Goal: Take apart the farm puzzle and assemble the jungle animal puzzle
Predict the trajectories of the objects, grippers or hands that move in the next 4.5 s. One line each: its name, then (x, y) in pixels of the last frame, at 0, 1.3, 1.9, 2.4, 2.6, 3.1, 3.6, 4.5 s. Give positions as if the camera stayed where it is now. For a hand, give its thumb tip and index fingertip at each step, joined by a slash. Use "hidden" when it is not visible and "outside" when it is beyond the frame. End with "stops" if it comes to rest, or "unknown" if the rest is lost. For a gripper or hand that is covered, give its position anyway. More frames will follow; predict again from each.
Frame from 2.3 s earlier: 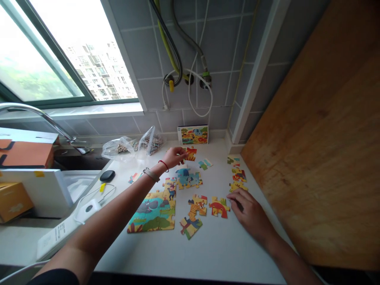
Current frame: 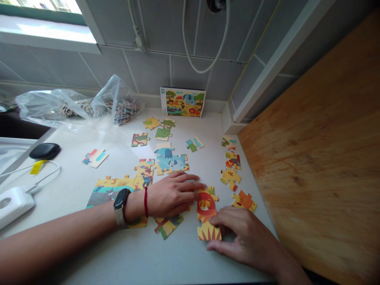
orange lion body puzzle piece: (244, 202) (244, 204) (223, 215) (222, 223) (221, 222) (221, 221) (220, 224) (220, 224)
yellow puzzle piece with grass tufts: (230, 178) (230, 178) (230, 178) (230, 178) (230, 178) (230, 178) (230, 178) (211, 195)
left hand: (190, 205)/(203, 199) (193, 222)/(202, 207) (195, 217)/(201, 206) (195, 216)/(200, 206) (194, 217)/(199, 207) (195, 218)/(200, 207) (194, 217)/(199, 208) (194, 213)/(198, 208)
right hand: (207, 246)/(211, 227) (243, 210)/(238, 189) (233, 226)/(215, 214) (226, 240)/(212, 217) (224, 235)/(211, 219) (224, 225)/(214, 212) (228, 189)/(236, 171) (219, 202)/(216, 192)

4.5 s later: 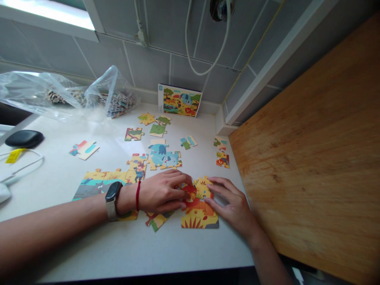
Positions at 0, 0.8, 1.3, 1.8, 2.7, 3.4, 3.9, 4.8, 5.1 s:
yellow puzzle piece with red leaves: (191, 220) (191, 220) (191, 220) (191, 220) (205, 210) (206, 210) (206, 210) (206, 212) (205, 214)
red lion head puzzle piece: (190, 195) (190, 195) (190, 195) (190, 195) (205, 189) (206, 188) (206, 188) (205, 189) (201, 192)
yellow puzzle piece with grass tufts: (202, 188) (209, 187) (196, 195) (192, 177) (191, 186) (191, 185) (192, 183) (192, 182) (188, 186)
left hand: (185, 206)/(189, 201) (179, 179)/(188, 179) (187, 204)/(199, 188) (187, 189)/(188, 178) (187, 195)/(186, 186) (186, 209)/(194, 198) (185, 211)/(200, 192) (186, 218)/(197, 193) (187, 211)/(189, 198)
right hand: (209, 197)/(206, 187) (218, 186)/(217, 183) (209, 194)/(212, 193) (205, 200)/(200, 195) (206, 215)/(200, 194) (208, 218)/(197, 200) (209, 218)/(197, 201) (213, 195)/(208, 179) (211, 193)/(203, 183)

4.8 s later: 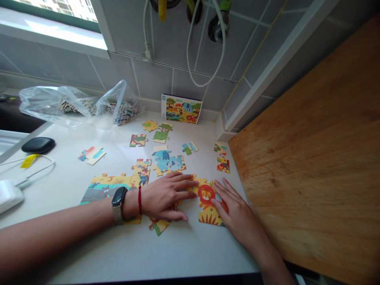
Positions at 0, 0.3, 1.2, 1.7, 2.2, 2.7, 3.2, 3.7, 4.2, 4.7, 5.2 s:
red and yellow puzzle piece: (223, 165) (223, 165) (223, 165) (223, 165) (223, 165) (226, 166) (215, 164) (217, 181) (219, 183) (226, 190) (221, 189)
blue elephant puzzle section: (167, 162) (167, 162) (167, 162) (172, 166) (179, 170) stops
left hand: (188, 222)/(198, 198) (189, 214)/(190, 202) (175, 175)/(178, 162) (169, 173)/(176, 162) (178, 172)/(186, 161) (229, 173)/(231, 170) (216, 173)/(224, 159) (223, 178)/(225, 177) (223, 181)/(224, 180) (220, 181)/(222, 181) (212, 184)/(219, 179)
right hand: (214, 200)/(209, 184) (212, 198)/(204, 188) (201, 207)/(198, 193) (201, 206)/(199, 191) (226, 190)/(219, 191) (263, 186)/(237, 180) (269, 191)/(238, 182) (268, 190)/(241, 181) (259, 187)/(237, 182) (262, 194)/(237, 194) (242, 185)/(227, 196)

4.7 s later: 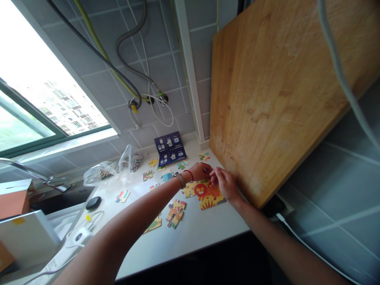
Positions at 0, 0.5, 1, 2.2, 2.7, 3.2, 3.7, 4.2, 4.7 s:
left hand: (209, 176)/(211, 176) (203, 181)/(208, 176) (189, 171)/(192, 166) (158, 139)/(156, 139) unknown
right hand: (216, 167)/(212, 177) (211, 169)/(211, 183) (206, 176)/(209, 187) (204, 176)/(209, 186) (204, 177)/(209, 187) (204, 178)/(208, 188) (204, 178)/(208, 187) (204, 178)/(209, 187) (206, 175)/(209, 181)

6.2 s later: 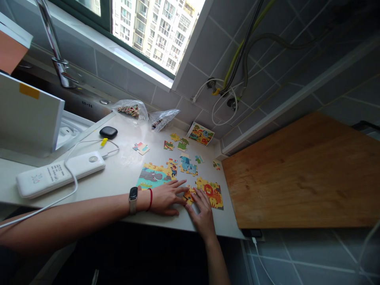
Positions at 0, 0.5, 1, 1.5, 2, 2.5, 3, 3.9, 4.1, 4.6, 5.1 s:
orange tiger puzzle piece: (189, 195) (190, 195) (189, 197) (186, 195) (159, 156) (158, 161) (162, 163) (162, 166) hidden hidden hidden
left hand: (176, 214)/(187, 206) (177, 210)/(186, 205) (178, 204)/(185, 197) (180, 202)/(188, 191) (162, 163)/(165, 159) (160, 165)/(163, 163) (160, 165)/(165, 165) (163, 175)/(169, 166) (165, 188)/(175, 165) (171, 190)/(177, 167) (174, 188)/(177, 164)
right hand: (188, 204)/(191, 193) (192, 201)/(193, 193) (191, 204)/(195, 196) (191, 206)/(196, 197) (199, 202)/(198, 196) (199, 201)/(198, 196) (199, 201)/(197, 197) (196, 202)/(195, 198) (196, 202)/(195, 197) (189, 196)/(188, 189) (184, 173)/(185, 164)

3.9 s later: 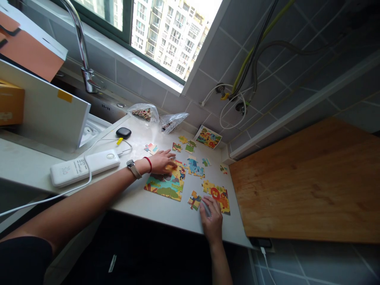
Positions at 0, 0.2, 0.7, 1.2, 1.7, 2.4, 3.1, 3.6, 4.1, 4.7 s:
left hand: (171, 175)/(177, 167) (172, 188)/(183, 166) (178, 190)/(185, 169) (182, 189)/(185, 166) (183, 190)/(185, 166) (182, 190)/(187, 171) stops
right hand: (203, 204)/(201, 200) (203, 204)/(202, 199) (196, 197)/(195, 190) (191, 174)/(192, 165) (192, 172)/(192, 166) (191, 173)/(190, 167) (191, 172)/(189, 167) (189, 173)/(187, 168) (189, 172)/(187, 167) (199, 168)/(196, 162)

